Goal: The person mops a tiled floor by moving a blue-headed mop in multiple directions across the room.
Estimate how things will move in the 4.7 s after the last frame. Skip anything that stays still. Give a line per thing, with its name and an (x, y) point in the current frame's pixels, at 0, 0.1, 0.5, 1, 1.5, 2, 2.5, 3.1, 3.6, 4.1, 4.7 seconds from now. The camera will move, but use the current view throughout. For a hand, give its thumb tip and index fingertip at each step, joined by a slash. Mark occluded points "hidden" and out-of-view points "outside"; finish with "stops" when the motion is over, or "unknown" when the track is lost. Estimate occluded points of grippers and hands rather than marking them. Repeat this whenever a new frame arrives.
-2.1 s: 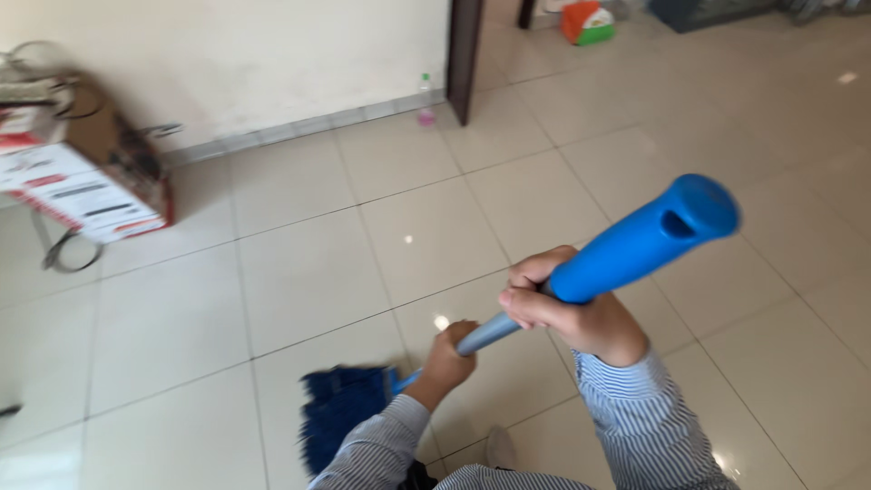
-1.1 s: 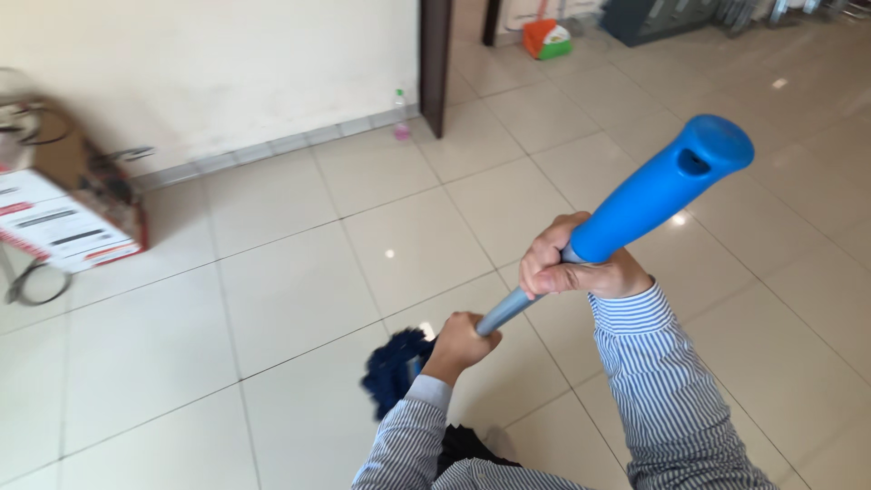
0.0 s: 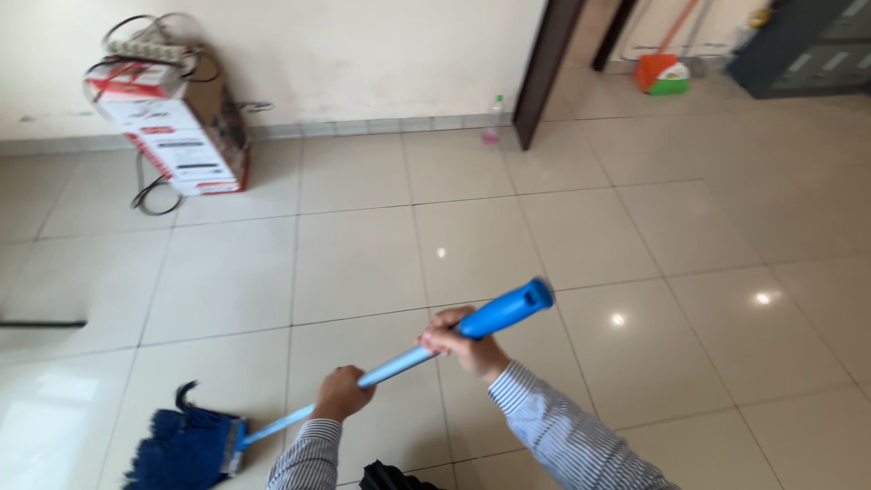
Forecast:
blue string mop: (365, 381) (412, 372) (640, 381) (632, 398) (355, 466) (355, 488) (594, 475) (501, 465) (515, 458) (778, 472) (720, 432)
left hand: (372, 384)/(367, 388) (417, 373)/(417, 375) (625, 377)/(616, 383) (614, 388)/(604, 391) (359, 449)/(361, 446) (355, 469)/(354, 468) (594, 440)/(578, 448) (500, 438)/(494, 440) (497, 443)/(494, 440) (725, 436)/(714, 434) (677, 415)/(668, 410)
right hand: (428, 331)/(443, 349) (480, 317)/(501, 334) (732, 346)/(759, 379) (774, 357)/(788, 370) (423, 416)/(423, 430) (431, 434)/(448, 454) (724, 469)/outside (604, 406)/(626, 415) (654, 394)/(664, 403) outside outside

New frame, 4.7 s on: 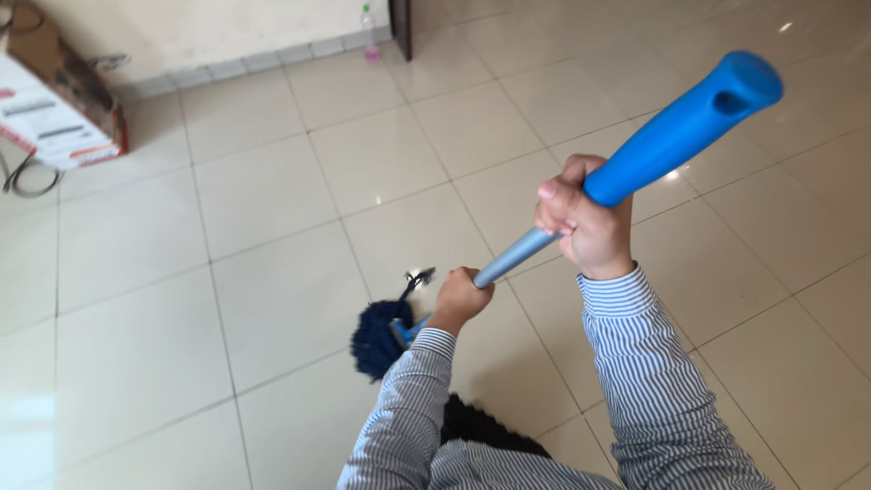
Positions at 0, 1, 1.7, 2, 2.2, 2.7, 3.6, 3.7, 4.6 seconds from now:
blue string mop: (483, 279) (457, 284) (541, 257) (480, 291) (381, 331) (296, 377) (482, 291) (488, 295) (242, 370)
left hand: (487, 282)/(486, 282) (462, 291)/(463, 291) (541, 267)/(540, 264) (486, 300)/(484, 298) (389, 333)/(389, 334) (301, 382)/(292, 382) (505, 264)/(521, 253) (516, 286)/(518, 274) (259, 369)/(258, 370)
right hand: (549, 184)/(576, 200) (532, 203)/(556, 218) (601, 207)/(631, 213) (572, 200)/(592, 211) (445, 259)/(461, 265) (336, 317)/(354, 328) (453, 287)/(483, 293) (470, 276)/(500, 285) (276, 305)/(290, 317)

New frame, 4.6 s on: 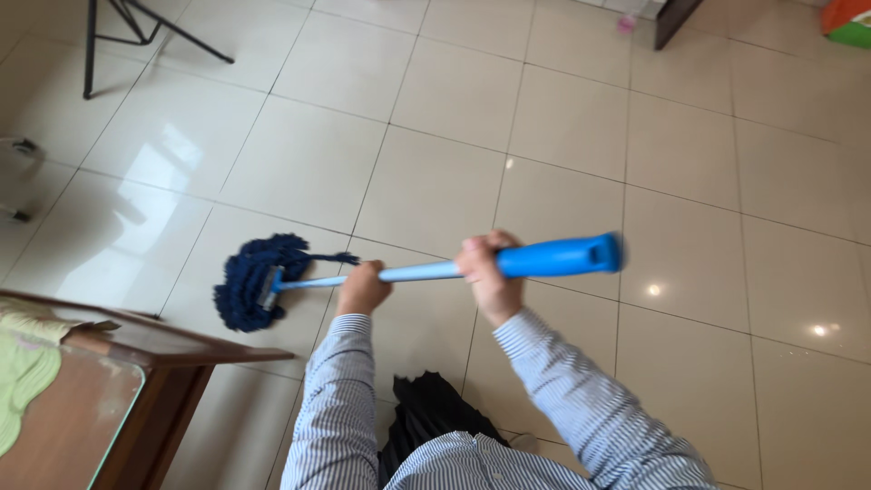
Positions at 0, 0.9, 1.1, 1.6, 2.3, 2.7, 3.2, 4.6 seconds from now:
blue string mop: (386, 275) (590, 302) (697, 334) (696, 346) (501, 306) (546, 314) (728, 346) (538, 316)
left hand: (384, 276)/(381, 276) (572, 303)/(570, 300) (675, 336)/(668, 327) (681, 352)/(669, 342) (500, 304)/(492, 304) (526, 309)/(524, 307) (694, 346)/(688, 342) (511, 319)/(507, 318)
right hand: (471, 242)/(477, 260) (779, 281)/(822, 316) outside (763, 347)/(808, 370) (612, 266)/(641, 285) (676, 288)/(699, 317) outside (641, 305)/(658, 321)

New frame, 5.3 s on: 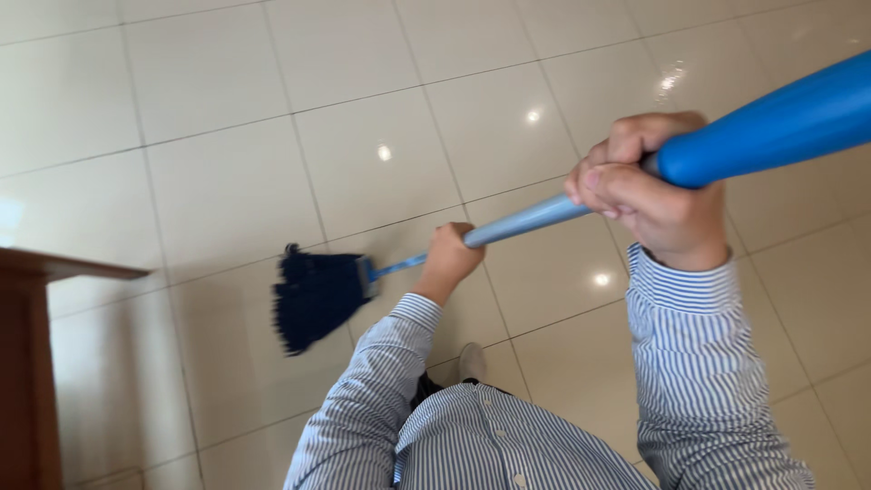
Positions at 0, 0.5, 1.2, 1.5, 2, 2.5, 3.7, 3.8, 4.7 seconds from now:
blue string mop: (472, 238) (523, 232) (213, 399) (127, 466) (311, 456) (440, 474) (263, 462) (286, 440) (545, 370)
left hand: (476, 238)/(477, 234) (531, 228)/(531, 221) (251, 361)/(252, 357) (169, 423)/(171, 417) (341, 393)/(342, 387) (501, 401)/(503, 379) (270, 426)/(262, 423) (290, 408)/(282, 408) (581, 308)/(566, 272)
right hand: (599, 172)/(645, 195) (542, 229)/(593, 227) (209, 362)/(256, 373) (127, 483)/(170, 479) outside outside (336, 487)/(361, 485) (366, 455)/(383, 461) (582, 456)/(579, 385)

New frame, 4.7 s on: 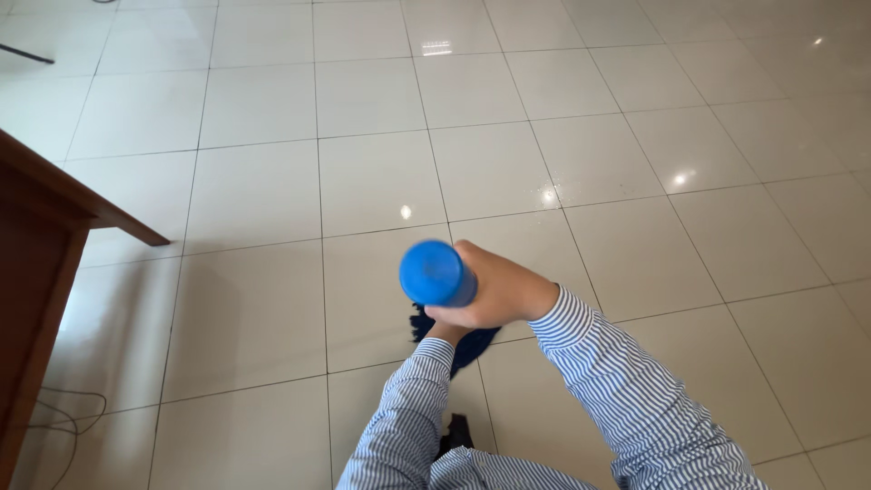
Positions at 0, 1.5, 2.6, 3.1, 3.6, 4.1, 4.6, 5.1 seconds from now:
blue string mop: (446, 306) (290, 330) (463, 273) (289, 328) (167, 374) (221, 427) (206, 454) (191, 465)
left hand: (498, 286)/(491, 262) (305, 340)/(304, 338) (482, 285)/(478, 288) (310, 332)/(309, 336) (203, 368)/(199, 368) (266, 398)/(269, 394) (248, 418)/(246, 416) (220, 439)/(212, 439)
right hand: (430, 313)/(436, 269) (342, 298)/(349, 310) (476, 255)/(514, 248) (328, 281)/(335, 288) (172, 337)/(204, 347) (149, 407)/(202, 415) (202, 468)/(240, 460) (205, 477)/(238, 472)

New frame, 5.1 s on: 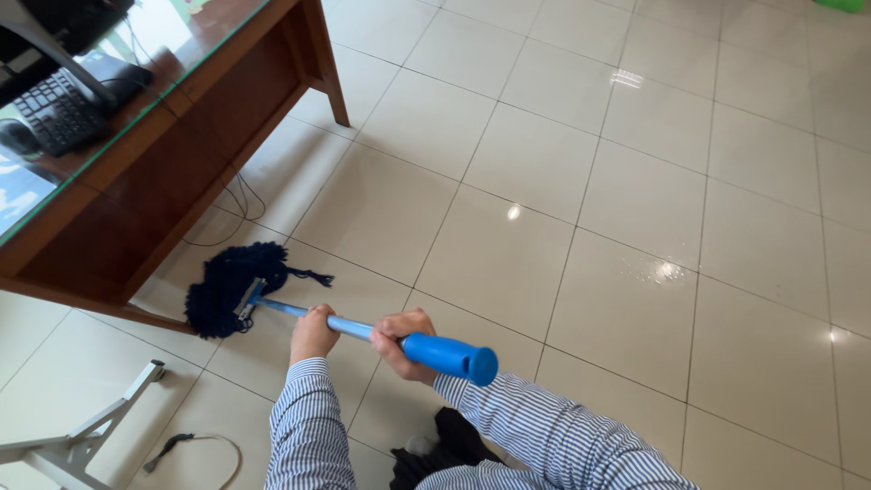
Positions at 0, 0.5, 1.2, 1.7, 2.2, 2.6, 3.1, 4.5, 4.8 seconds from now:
blue string mop: (333, 323) (456, 315) (508, 316) (434, 320) (601, 315) (602, 283) (450, 268) (698, 242) (605, 221)
left hand: (339, 319)/(334, 316) (453, 315)/(447, 315) (493, 318)/(498, 312) (415, 325)/(410, 320) (594, 318)/(588, 323) (601, 295)/(587, 300) (445, 277)/(445, 273) (678, 276)/(674, 278) (587, 248)/(579, 252)
right hand: (374, 333)/(394, 345) (548, 300)/(547, 321) (620, 324)/(625, 341) (509, 342)/(508, 345) (747, 317)/(781, 344) (678, 293)/(714, 307) (521, 270)/(515, 272) (797, 196)/(832, 216) (730, 180)/(731, 181)

